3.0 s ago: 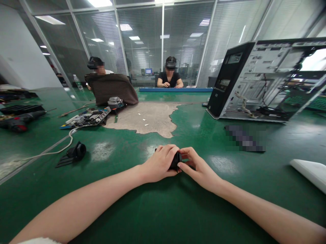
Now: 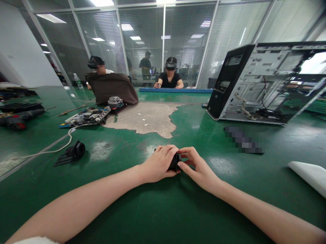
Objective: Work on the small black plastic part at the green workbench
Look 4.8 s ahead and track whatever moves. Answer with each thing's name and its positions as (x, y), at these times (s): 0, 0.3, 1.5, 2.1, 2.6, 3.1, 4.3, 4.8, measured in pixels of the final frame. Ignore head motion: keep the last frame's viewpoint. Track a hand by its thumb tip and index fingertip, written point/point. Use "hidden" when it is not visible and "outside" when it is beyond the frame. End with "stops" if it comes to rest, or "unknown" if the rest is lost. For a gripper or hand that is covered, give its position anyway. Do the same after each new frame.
small black plastic part: (175, 161) (175, 162) (167, 154) (157, 200) (113, 181) (81, 168) (178, 164) (176, 165)
left hand: (178, 171)/(181, 152) (176, 171)/(181, 152) (177, 164)/(172, 145) (152, 220)/(167, 214) unknown
right hand: (180, 162)/(178, 155) (181, 168)/(178, 159) (184, 170)/(181, 156) (159, 231)/(147, 184) (172, 159)/(170, 154) (179, 165)/(177, 162) (181, 168)/(183, 161) (181, 164)/(184, 160)

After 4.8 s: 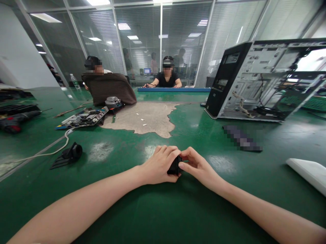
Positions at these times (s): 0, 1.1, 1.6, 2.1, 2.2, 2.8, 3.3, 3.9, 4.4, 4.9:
right hand: (179, 165)/(182, 160) (179, 168)/(177, 159) (178, 169)/(176, 159) (178, 167)/(176, 157) (178, 169)/(176, 159) (178, 169)/(176, 158) (178, 166)/(176, 157) (178, 167)/(177, 157) (179, 166)/(178, 158) (180, 168)/(179, 164)

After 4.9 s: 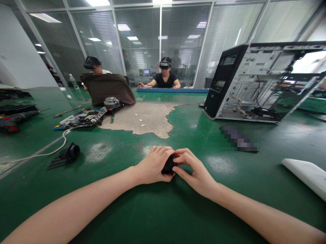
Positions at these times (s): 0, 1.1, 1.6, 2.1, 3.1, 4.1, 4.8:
right hand: (176, 168)/(175, 164) (176, 171)/(173, 161) (175, 171)/(173, 160) (175, 169)/(173, 158) stops

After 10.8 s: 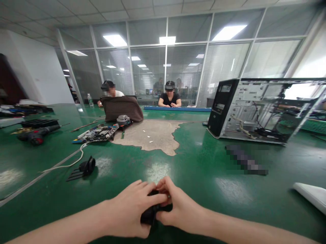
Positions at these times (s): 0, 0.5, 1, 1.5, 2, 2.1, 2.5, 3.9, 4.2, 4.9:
small black plastic part: (154, 209) (164, 195) (173, 184) (179, 175) (178, 180) (178, 180) (178, 178) (177, 181) stops
right hand: (160, 218)/(155, 194) (175, 173)/(175, 168) (182, 170)/(183, 168) (182, 174)/(182, 170) (182, 186)/(182, 178) (182, 186)/(182, 177) (183, 180)/(181, 175) (181, 179)/(181, 177) (181, 184)/(178, 179) (181, 188)/(178, 179)

